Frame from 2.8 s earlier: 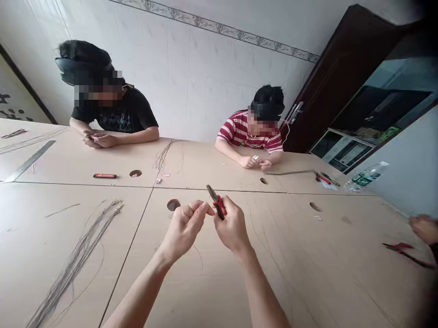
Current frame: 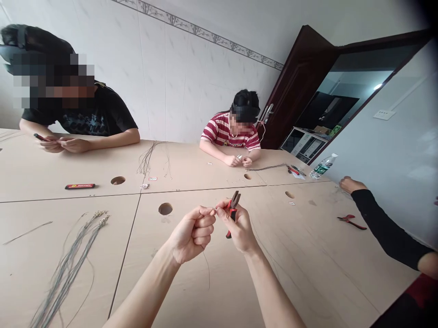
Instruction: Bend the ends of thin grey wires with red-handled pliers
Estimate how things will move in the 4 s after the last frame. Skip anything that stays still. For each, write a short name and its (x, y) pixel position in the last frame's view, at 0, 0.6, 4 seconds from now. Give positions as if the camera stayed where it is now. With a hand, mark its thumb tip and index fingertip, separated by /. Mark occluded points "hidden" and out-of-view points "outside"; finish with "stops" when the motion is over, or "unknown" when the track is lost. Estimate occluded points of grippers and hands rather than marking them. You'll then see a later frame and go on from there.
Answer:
thin grey wire: (205, 255) (212, 260) (264, 248)
left hand: (212, 211)/(202, 216) (223, 218)/(209, 224) outside/(290, 297)
right hand: (219, 208)/(216, 213) (225, 215)/(223, 218) unknown

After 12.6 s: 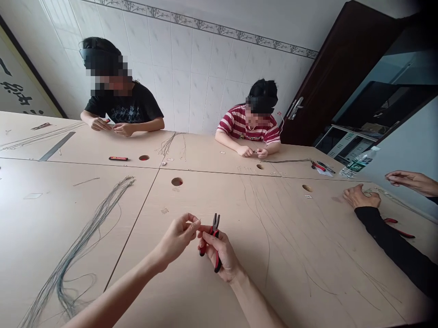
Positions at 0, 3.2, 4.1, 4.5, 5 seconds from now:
red-handled pliers: (214, 236) (227, 173) (222, 159) stops
thin grey wire: (164, 266) (212, 195) (210, 184) (207, 185) (206, 184)
left hand: (205, 219)/(197, 229) (164, 186)/(167, 185) (207, 160)/(211, 160) (205, 156)/(206, 156) (200, 153)/(199, 151)
right hand: (204, 232)/(198, 229) (217, 176)/(217, 180) (213, 159)/(213, 164) (211, 160)/(211, 165) (210, 158)/(208, 164)

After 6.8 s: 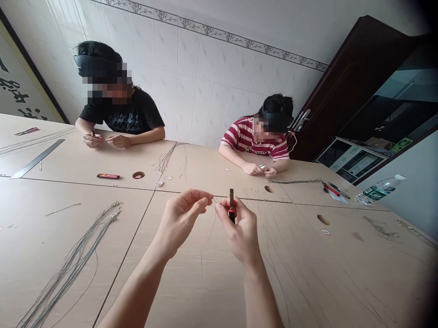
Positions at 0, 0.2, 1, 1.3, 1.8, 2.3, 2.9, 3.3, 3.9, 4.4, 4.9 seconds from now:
red-handled pliers: (232, 209) (234, 207) (232, 211) (229, 212) (228, 213) (234, 211) (236, 212) (227, 217) (227, 216) (228, 215) (238, 211)
thin grey wire: (207, 237) (207, 237) (199, 247) (198, 254) (199, 258) (203, 245) (201, 245) (191, 255) stops
left hand: (210, 197)/(212, 198) (216, 200)/(217, 207) (212, 206)/(213, 217) (211, 207)/(211, 217) (211, 210)/(212, 219) (214, 206)/(219, 211) (217, 207)/(216, 217) (210, 215)/(209, 225) (211, 210)/(206, 223) (211, 205)/(211, 215) (209, 209)/(205, 221)
right hand: (218, 204)/(219, 212) (219, 203)/(218, 210) (220, 207)/(221, 214) (221, 210)/(221, 217) (219, 212)/(220, 218) (222, 208)/(224, 215) (222, 208)/(223, 215) (218, 215)/(223, 225) (218, 214)/(221, 223) (219, 211)/(221, 222) (225, 209)/(224, 213)

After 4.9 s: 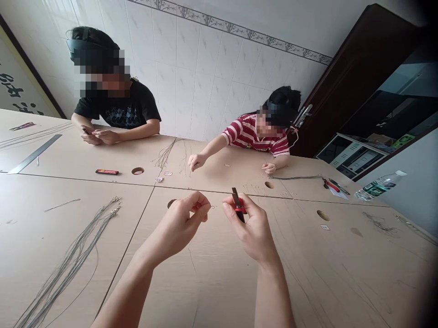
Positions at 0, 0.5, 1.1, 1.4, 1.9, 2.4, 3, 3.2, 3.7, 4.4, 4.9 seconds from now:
red-handled pliers: (239, 207) (232, 211) (237, 213) (238, 215) (240, 215) (239, 213) (238, 213) (237, 216) stops
thin grey wire: (190, 251) (192, 248) (187, 251) (188, 249) (192, 243) (198, 241) (198, 240) (197, 244) (205, 239) stops
left hand: (209, 204)/(205, 217) (212, 208)/(213, 213) (210, 204)/(209, 213) (211, 203)/(209, 212) (214, 214)/(216, 208) (214, 209)/(214, 213) (212, 209)/(213, 215) (211, 211)/(213, 218) (213, 212)/(214, 214) (211, 208)/(212, 216) (207, 206)/(212, 210)
right hand: (225, 205)/(224, 208) (219, 209)/(223, 219) (222, 209)/(227, 219) (222, 210)/(227, 221) (223, 210)/(229, 220) (221, 210)/(226, 222) (222, 210)/(226, 221) (223, 212)/(228, 222) (226, 213)/(227, 218) stops

